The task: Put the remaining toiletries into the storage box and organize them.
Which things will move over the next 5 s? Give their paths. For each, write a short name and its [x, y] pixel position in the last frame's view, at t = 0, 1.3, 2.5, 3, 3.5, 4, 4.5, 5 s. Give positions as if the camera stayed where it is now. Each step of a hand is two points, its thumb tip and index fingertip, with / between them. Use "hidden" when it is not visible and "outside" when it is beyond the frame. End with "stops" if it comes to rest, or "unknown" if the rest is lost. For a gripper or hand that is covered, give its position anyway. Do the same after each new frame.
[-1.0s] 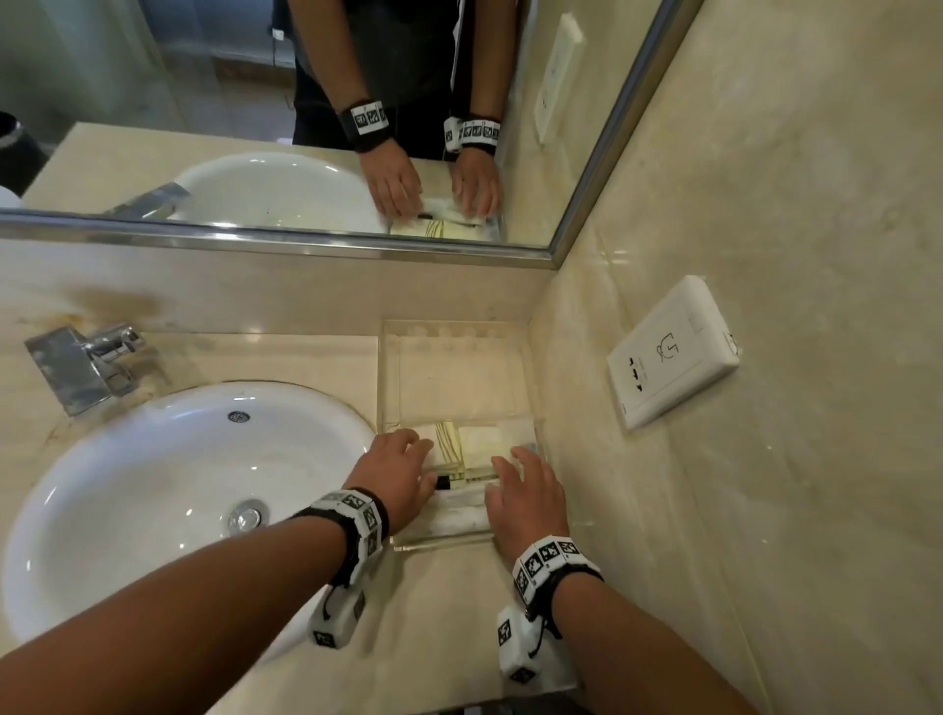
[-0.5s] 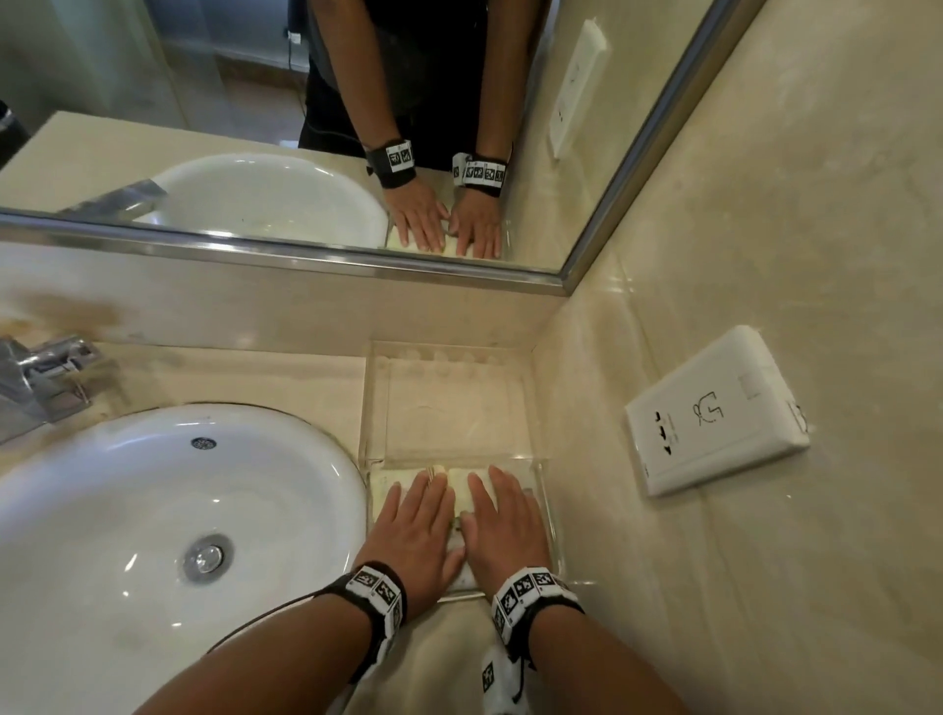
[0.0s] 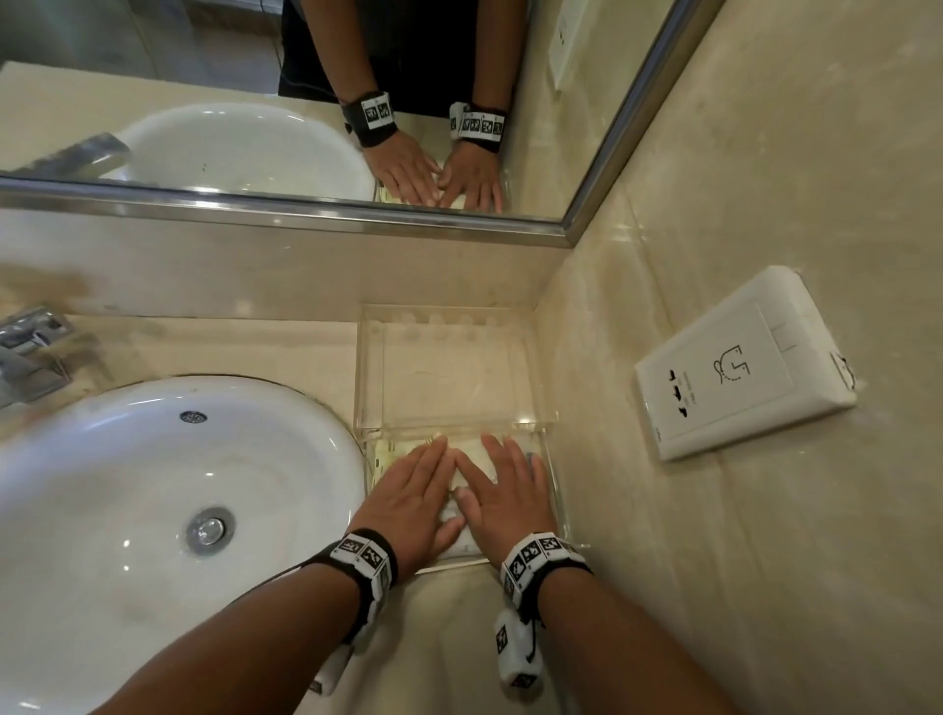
clear plastic drawer tray of toiletries: [458, 498] [458, 498] [458, 498] [456, 499] [454, 499] [454, 488] [454, 485] [452, 467]
left hand: [462, 518]/[447, 460] [460, 517]/[449, 471] [420, 555]/[410, 469] [397, 586]/[373, 487] [397, 580]/[376, 477] [395, 564]/[372, 452] [394, 559]/[372, 449] [389, 540]/[372, 436]
right hand: [462, 489]/[458, 448] [463, 490]/[464, 449] [495, 541]/[501, 502] [507, 562]/[497, 588] [506, 554]/[491, 564] [506, 544]/[492, 551] [505, 534]/[488, 547] [501, 521]/[488, 528]

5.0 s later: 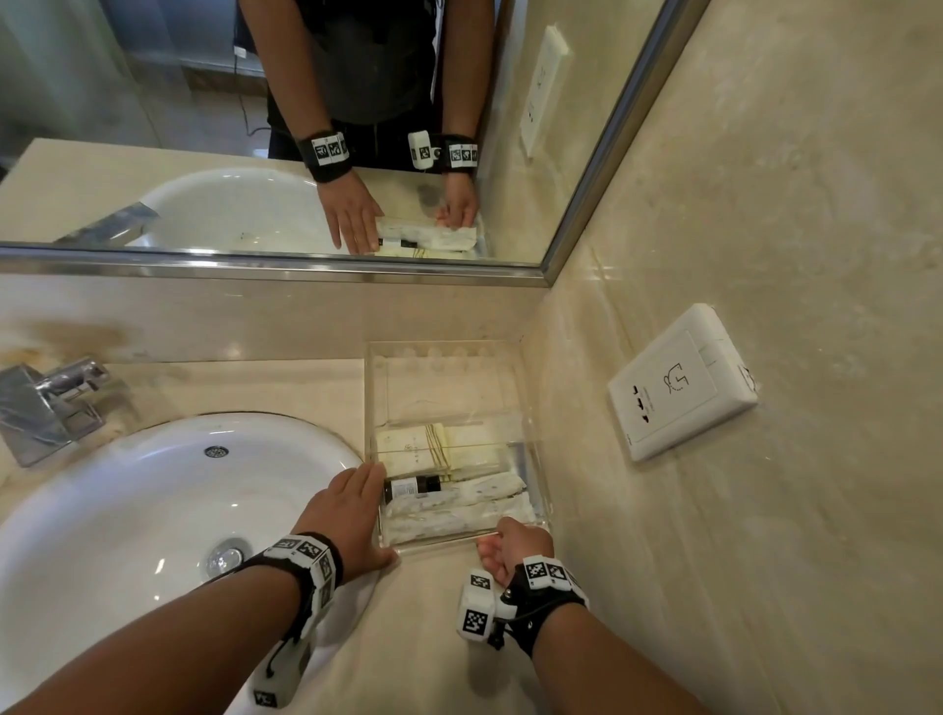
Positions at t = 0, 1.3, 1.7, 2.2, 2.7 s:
clear plastic drawer tray of toiletries: [455, 484] [447, 447] [447, 435] [444, 415] [446, 401]
left hand: [404, 550]/[384, 458] [397, 503]/[373, 423] [392, 487]/[378, 422] [389, 468]/[379, 409] [386, 452]/[377, 402]
right hand: [501, 531]/[490, 538] [493, 502]/[478, 505] [488, 488]/[476, 489] [482, 463]/[471, 469] [478, 456]/[466, 457]

